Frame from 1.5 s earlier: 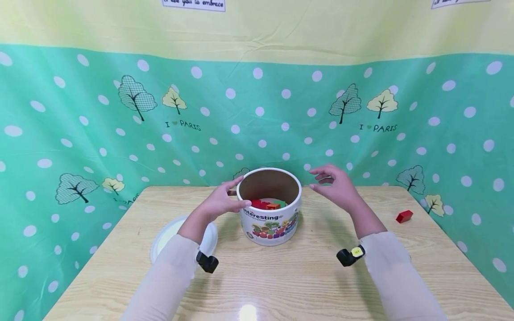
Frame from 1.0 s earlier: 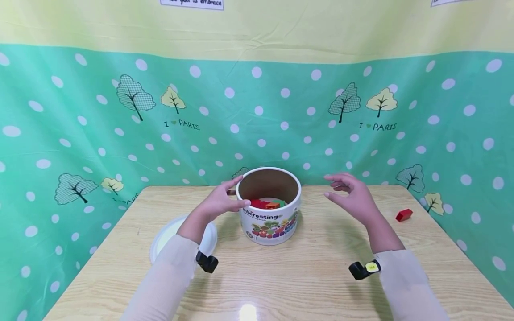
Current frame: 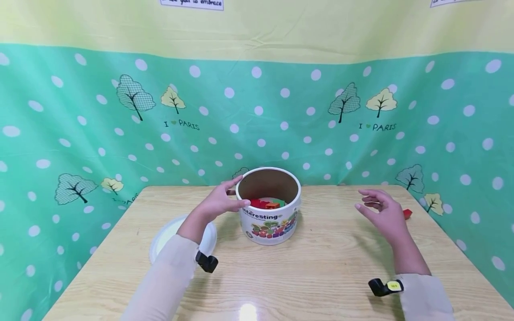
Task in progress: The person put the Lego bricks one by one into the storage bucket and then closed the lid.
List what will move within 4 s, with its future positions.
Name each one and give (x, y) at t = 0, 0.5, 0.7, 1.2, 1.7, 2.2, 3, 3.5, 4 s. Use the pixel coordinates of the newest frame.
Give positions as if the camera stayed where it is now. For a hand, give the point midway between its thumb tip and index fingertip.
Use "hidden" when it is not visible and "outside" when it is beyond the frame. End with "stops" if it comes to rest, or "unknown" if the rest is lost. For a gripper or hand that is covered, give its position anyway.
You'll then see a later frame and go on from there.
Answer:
red toy brick: (407, 214) (407, 214) (407, 214) (407, 214) (404, 214) (404, 213) (397, 217) (384, 211) (372, 203)
right hand: (357, 199) (386, 199) (396, 203) (408, 213) (407, 218) (405, 216) (397, 219) (386, 211) (372, 203)

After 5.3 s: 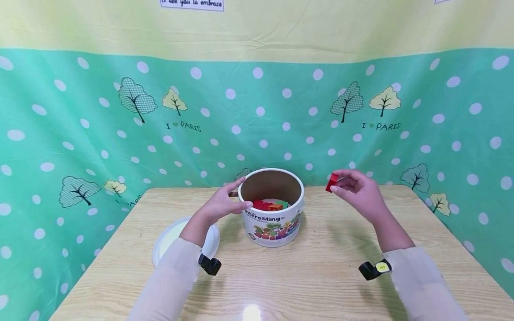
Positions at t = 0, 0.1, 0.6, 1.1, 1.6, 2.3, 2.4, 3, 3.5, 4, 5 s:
red toy brick: (332, 183) (328, 181) (311, 176) (292, 173) (282, 181) (275, 204) stops
left hand: (246, 191) (245, 191) (246, 191) (245, 191) (245, 191) (245, 191) (244, 191) (236, 194) (217, 207) (194, 221) (153, 232)
right hand: (332, 181) (328, 179) (309, 175) (289, 174) (280, 175) (286, 173) (287, 173) (299, 187) (290, 209) (272, 220) (218, 244)

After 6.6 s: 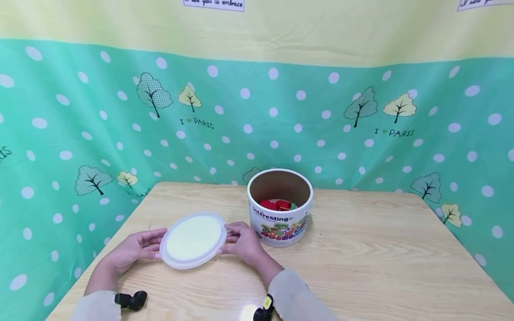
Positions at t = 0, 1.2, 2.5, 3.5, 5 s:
round white bucket lid: (194, 240) (189, 232) (227, 214) (271, 211) (283, 177)
left hand: (157, 244) (149, 231) (185, 213) (228, 209) (237, 182)
right hand: (217, 239) (217, 235) (259, 218) (308, 214) (323, 182)

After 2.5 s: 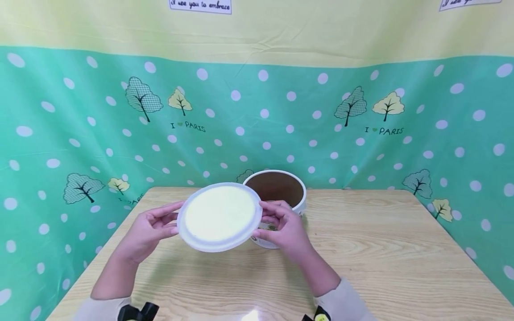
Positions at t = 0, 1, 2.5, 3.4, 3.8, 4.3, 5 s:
round white bucket lid: (219, 217) (263, 212) (274, 177) (276, 187) (276, 187) (273, 189) (274, 191)
left hand: (176, 218) (220, 212) (229, 184) (241, 192) stops
right hand: (252, 220) (301, 214) (314, 181) (307, 189) (301, 193) (297, 194) (296, 196)

